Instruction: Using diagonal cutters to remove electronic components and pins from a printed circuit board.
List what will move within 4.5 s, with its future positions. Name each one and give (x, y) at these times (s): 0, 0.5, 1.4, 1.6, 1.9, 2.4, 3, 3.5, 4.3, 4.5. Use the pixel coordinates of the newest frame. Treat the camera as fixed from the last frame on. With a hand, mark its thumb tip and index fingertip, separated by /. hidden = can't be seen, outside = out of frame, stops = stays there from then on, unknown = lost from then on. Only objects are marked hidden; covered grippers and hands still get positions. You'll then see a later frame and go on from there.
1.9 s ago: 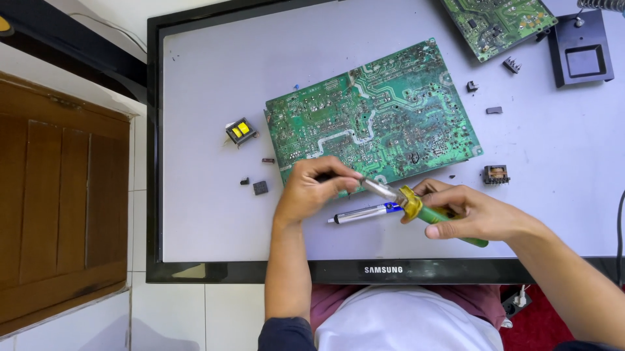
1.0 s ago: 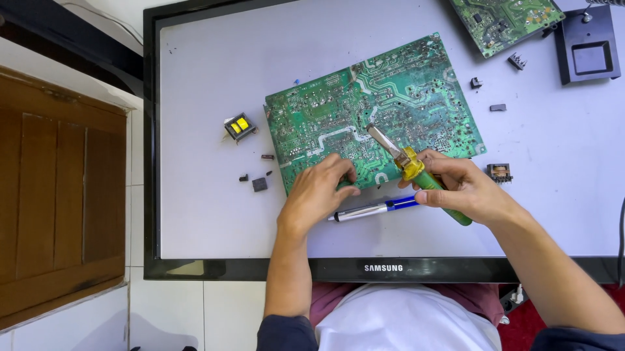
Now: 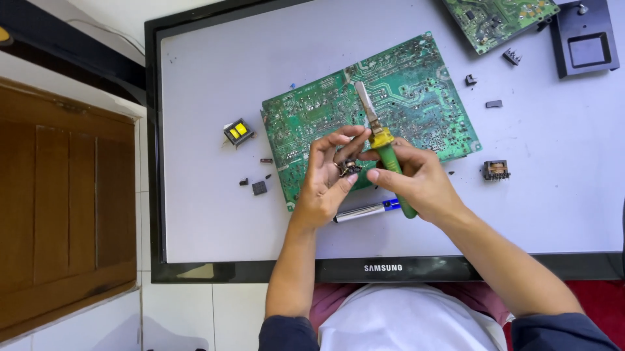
green and yellow handled pliers: (384, 144) (390, 130) (390, 132) (391, 135) (390, 144) (397, 161) (393, 161) (382, 167) (376, 184) (380, 186)
small black transformer with copper coil: (349, 168) (358, 159) (361, 155) (357, 154) (342, 151) (333, 147) (333, 144) (324, 147) (319, 167) (318, 169)
left hand: (360, 173)/(345, 143) (364, 164)/(362, 142) (361, 165)/(358, 140) (352, 162)/(344, 137) (335, 155)/(335, 139) (327, 150)/(329, 131) (337, 152)/(330, 130) (316, 146)/(332, 145) (298, 143)/(322, 174) (308, 135)/(324, 173)
right hand: (365, 177)/(366, 159) (366, 164)/(369, 143) (365, 166)/(371, 154) (370, 165)/(371, 155) (381, 171)/(383, 152) (409, 172)/(405, 165) (408, 175)/(424, 171) (399, 187)/(404, 152) (398, 214)/(379, 164) (408, 214)/(378, 169)

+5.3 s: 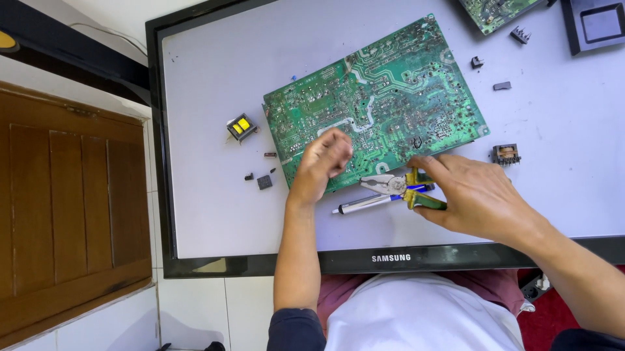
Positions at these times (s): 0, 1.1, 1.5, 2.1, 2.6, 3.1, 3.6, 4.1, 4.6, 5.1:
green and yellow handled pliers: (411, 189) (414, 180) (394, 164) (392, 160) (392, 161) (392, 160) (393, 162) (407, 173) (421, 196) (415, 184)
small black transformer with copper coil: hidden (343, 147) (327, 134) (330, 138) (327, 138) (328, 142) (332, 142) (337, 150) stops
left hand: (345, 144)/(348, 153) (338, 150)/(348, 129) (315, 132)/(328, 123) (319, 136)/(326, 128) (322, 142)/(320, 122) (332, 148)/(331, 131) (336, 147)/(332, 128) (328, 149)/(342, 137) (325, 144)/(340, 134) (326, 140)/(343, 133)
right hand: (418, 208)/(414, 165) (421, 203)/(419, 168) (403, 201)/(391, 181) (397, 188)/(398, 170) (399, 185)/(404, 174) (403, 181)/(410, 176) (409, 182)/(427, 177) (420, 199)/(448, 189) (436, 230)/(425, 201) (422, 232)/(413, 197)

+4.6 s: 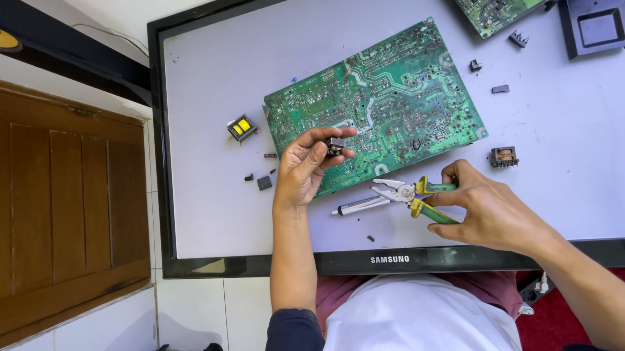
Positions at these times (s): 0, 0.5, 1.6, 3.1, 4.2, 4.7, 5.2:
green and yellow handled pliers: (420, 197) (413, 185) (394, 178) (384, 185) (382, 169) (380, 167) (382, 172)
small black transformer with copper coil: (334, 146) (339, 146) (342, 144) (312, 139) (332, 136) (333, 144) (337, 143)
left hand: (324, 145)/(339, 135) (325, 141)/(342, 134) (343, 154)/(342, 130) (300, 129)/(325, 133) (327, 136)/(330, 120) (321, 133)/(342, 122) (325, 137)/(344, 140)
right hand: (434, 231)/(424, 202) (420, 233)/(411, 198) (398, 207)/(394, 186) (398, 236)/(377, 212) (385, 207)/(386, 190) (397, 190)/(411, 187) (394, 199)/(401, 188)

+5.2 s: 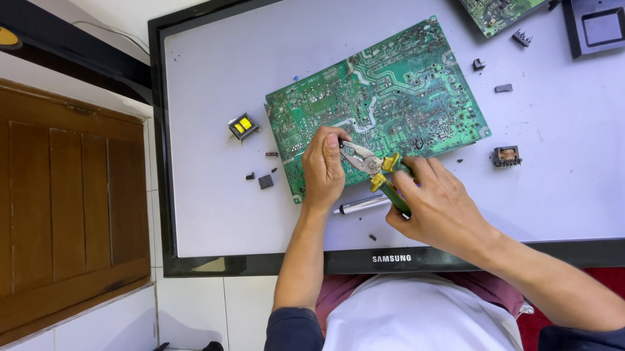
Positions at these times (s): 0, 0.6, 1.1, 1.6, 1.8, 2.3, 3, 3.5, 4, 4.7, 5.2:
green and yellow handled pliers: (385, 173) (394, 171) (392, 183) (393, 189) (394, 182) (410, 176) (420, 190) (405, 188) (393, 192) (393, 189) (392, 200)
small black transformer with copper coil: (340, 143) (341, 144) (341, 153) (339, 155) (324, 142) (348, 147) (355, 154) (356, 154) (356, 148) (354, 148) hidden
left hand: (328, 136)/(347, 140) (325, 148)/(346, 114) (335, 153)/(341, 159) (331, 142)/(349, 160) (312, 125)/(329, 152) (338, 142)/(360, 152) (365, 164)/(356, 142) (355, 164)/(360, 133) (363, 158)/(368, 128) (357, 146)/(366, 129) (346, 151)/(350, 166)
right hand: (396, 199)/(403, 188) (396, 195)/(412, 150) (389, 210)/(402, 169) (391, 217)/(391, 183) (393, 211)/(389, 174) (423, 192)/(400, 149) (400, 211)/(403, 179) (392, 204)/(400, 168) (403, 202)/(388, 170) (393, 209)/(387, 172) (396, 225)/(386, 203)

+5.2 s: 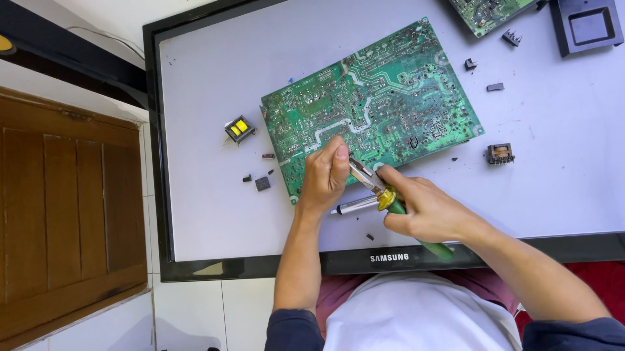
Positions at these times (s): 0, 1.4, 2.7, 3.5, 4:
green and yellow handled pliers: (388, 198) (406, 203) (389, 180) (397, 156) (362, 166)
small black transformer with copper coil: hidden (345, 158) (333, 149) (345, 151) hidden
left hand: (342, 150)/(346, 166) (333, 133)/(350, 154) (316, 127)/(349, 153) (327, 135)/(363, 124) (350, 151)/(358, 125)
right hand: (392, 223)/(383, 201) (400, 219)/(387, 198) (380, 197)/(384, 168) (402, 173)/(387, 132) (369, 178)/(375, 133)

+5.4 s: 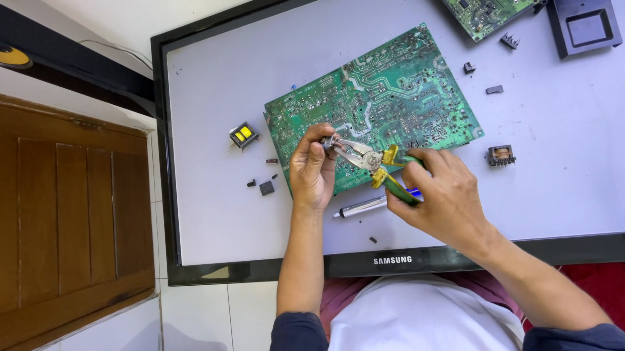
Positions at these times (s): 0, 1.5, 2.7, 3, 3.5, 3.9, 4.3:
green and yellow handled pliers: (386, 167) (415, 194) (422, 176) (403, 175) (395, 181) (395, 179) (398, 175)
small black transformer with copper coil: (328, 143) (324, 141) (337, 153) (333, 147) (338, 145) stops
left hand: (316, 143)/(331, 130) (311, 133)/(335, 132) (329, 136)/(344, 145) (317, 135)/(337, 134) (327, 147)/(336, 129) (330, 149)/(336, 130) (332, 146)/(336, 132)
right hand: (391, 185)/(414, 188) (423, 222)/(423, 203) (428, 201)/(414, 194) (409, 200)/(404, 198) (395, 214)/(397, 201) (393, 211)/(397, 197) (399, 196)/(405, 186)

